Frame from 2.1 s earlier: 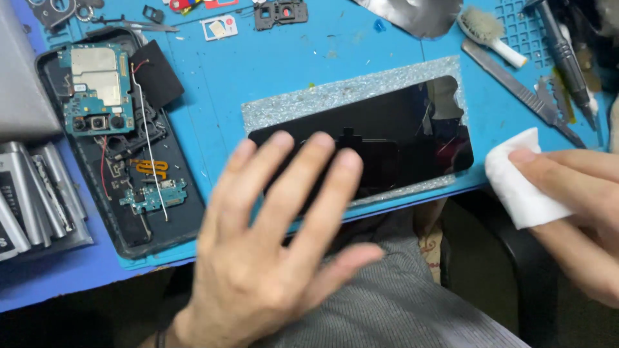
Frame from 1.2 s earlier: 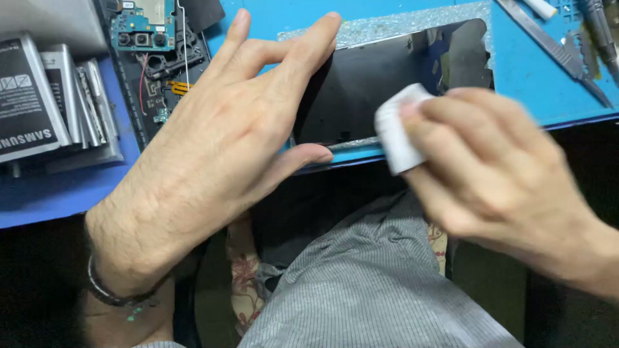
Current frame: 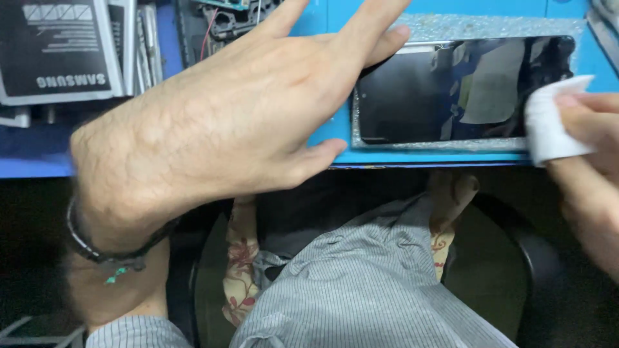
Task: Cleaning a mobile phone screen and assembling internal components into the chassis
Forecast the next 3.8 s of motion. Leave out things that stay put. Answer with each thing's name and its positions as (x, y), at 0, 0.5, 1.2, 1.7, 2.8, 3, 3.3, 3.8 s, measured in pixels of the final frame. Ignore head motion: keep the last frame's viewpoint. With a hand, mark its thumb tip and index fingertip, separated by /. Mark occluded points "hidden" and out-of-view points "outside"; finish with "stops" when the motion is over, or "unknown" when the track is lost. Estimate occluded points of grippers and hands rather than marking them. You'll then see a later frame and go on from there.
white cleaning wipe: (553, 121) (557, 111) (471, 83) (542, 49) (381, 50) (378, 98) (372, 108) (436, 47)
left hand: (332, 145)/outside (375, 159)/outside (374, 157)/(429, 6) (367, 158)/outside (359, 142)/outside (375, 133)/outside (375, 139)/outside (364, 149)/outside
right hand: (531, 138)/(540, 98) (545, 170)/(530, 97) (419, 215)/(481, 70) (435, 215)/(498, 56) (381, 216)/(374, 71) (384, 242)/(366, 93) (384, 248)/(362, 103) (371, 206)/(437, 28)

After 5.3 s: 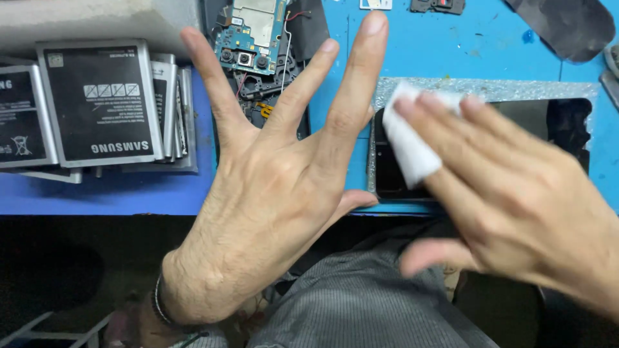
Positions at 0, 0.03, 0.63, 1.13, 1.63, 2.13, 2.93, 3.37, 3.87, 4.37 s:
white cleaning wipe: (410, 135) (407, 116) (394, 133) (527, 128) (503, 133) (553, 140) (517, 156) (580, 168) (549, 185) (461, 109)
left hand: (376, 207)/(378, 50) (374, 207)/(378, 51) (368, 210)/(376, 39) (374, 219)/(366, 50) (390, 244)/(379, 61) (423, 240)/(391, 58) (406, 221)/(402, 66) (403, 229)/(404, 71) (403, 210)/(413, 56) (370, 218)/(313, 34)
right hand: (395, 278)/(402, 119) (389, 281)/(395, 124) (386, 284)/(389, 143) (463, 258)/(507, 108) (447, 289)/(488, 129) (506, 309)/(535, 133) (454, 305)/(506, 144) (469, 312)/(545, 158) (473, 305)/(543, 165) (379, 261)/(443, 100)

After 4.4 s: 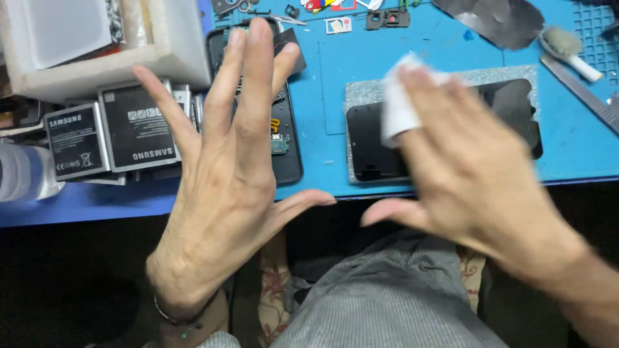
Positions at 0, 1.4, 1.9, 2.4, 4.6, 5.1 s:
black phone screen with orange flex cable: (445, 131) (449, 139) (457, 149) outside outside outside
left hand: (348, 203)/(264, 59) (416, 200)/(432, 84) (445, 207)/(507, 41) unknown
right hand: (355, 236)/(389, 97) outside (491, 217)/(535, 90) outside outside outside

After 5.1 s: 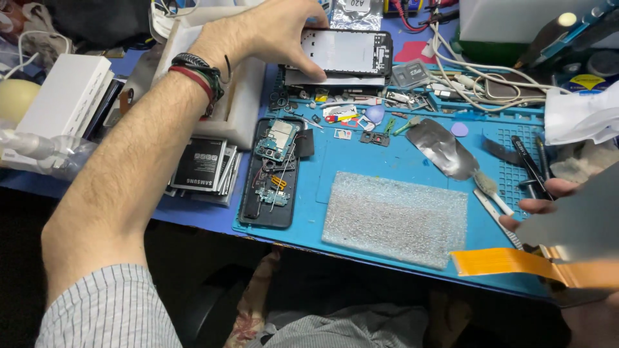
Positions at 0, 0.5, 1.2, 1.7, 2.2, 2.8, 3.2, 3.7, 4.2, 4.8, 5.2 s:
black phone screen with orange flex cable: (580, 227) (582, 195) (526, 199) (535, 252) (522, 238) (516, 219) (520, 215) (523, 215) (523, 219) (519, 210) (520, 229)
phone chassis with battery: (343, 52) (410, 105) (382, 179) (319, 141) (336, 146) (343, 141) (346, 145) (353, 147) (358, 149) (359, 150) (396, 158)
left hand: (321, 80)/(314, 38) (369, 134)/(407, 60) (346, 273)/(260, 50) (282, 165)/(355, 113) (315, 171)/(366, 126) (331, 174)/(356, 125) (340, 187)/(366, 130) (345, 191)/(372, 133) (355, 205)/(373, 131) (360, 208)/(379, 135) (404, 222)/(400, 129)
right hand: (604, 198)/(550, 194) (576, 189)/(548, 150) (572, 236)/(481, 186) (581, 214)/(527, 202) (520, 275)/(518, 188) (490, 264)/(522, 179) (483, 276)/(509, 186) (481, 266)/(523, 180) (479, 274)/(506, 190) (473, 275)/(501, 195) (494, 275)/(533, 177)

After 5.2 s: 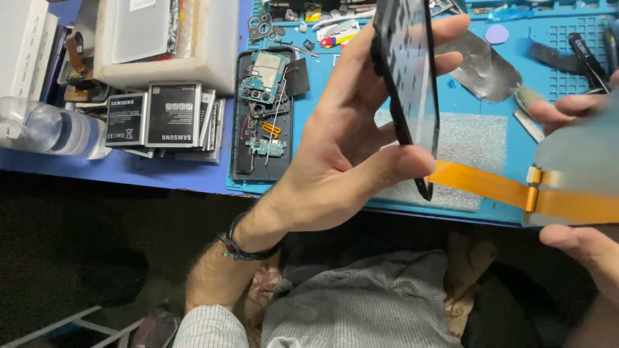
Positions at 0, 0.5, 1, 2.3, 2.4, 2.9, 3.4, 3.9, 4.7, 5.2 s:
black phone screen with orange flex cable: (582, 159) (585, 152) hidden (514, 113) (509, 114) (480, 132) (420, 79) (452, 101) (486, 116) (476, 111)
phone chassis with battery: (411, 82) (535, 107) (537, 125) (504, 113) (500, 114) (475, 131) (412, 102) (444, 116) (483, 125) (473, 120)
left hand: (430, 163)/(418, 29) (533, 198)/(520, 22) (550, 213)/(541, 28) (526, 187)/(519, 44) (524, 186)/(516, 47) (511, 171)/(501, 65) (377, 50)/(410, 24) (413, 79)/(426, 64) (446, 92)/(475, 116) (443, 88)/(459, 100)
right hand: (540, 220)/(609, 85) (564, 210)/(561, 141) unknown

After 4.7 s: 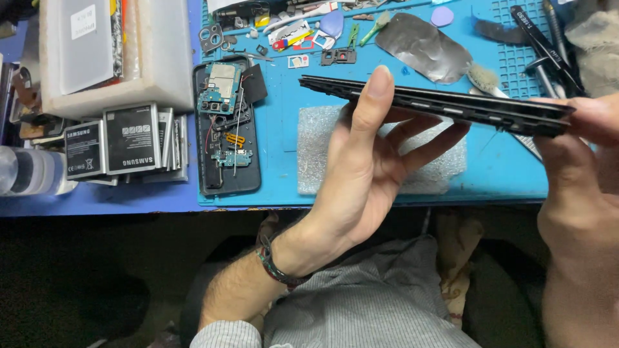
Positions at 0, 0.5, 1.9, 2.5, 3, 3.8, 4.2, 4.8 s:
black phone screen with orange flex cable: (435, 97) (424, 93) hidden hidden hidden (411, 141) (405, 141) hidden
phone chassis with battery: (433, 106) (422, 103) (388, 101) (366, 95) (415, 110) (413, 168) (408, 184) (392, 139)
left hand: (383, 79)/(419, 99) (377, 76)/(400, 85) (411, 197)/(399, 63) (406, 186)/(396, 65) (268, 106)/(276, 78) (256, 137)/(258, 139) (229, 131)/(258, 137) (284, 155)/(271, 140)
right hand: (553, 126)/(557, 101) (540, 133)/(564, 118) (531, 161)/(495, 84) (497, 154)/(448, 144) (526, 129)/(531, 96) (541, 141)/(528, 125) (557, 147)/(543, 128) (506, 130)/(519, 110)

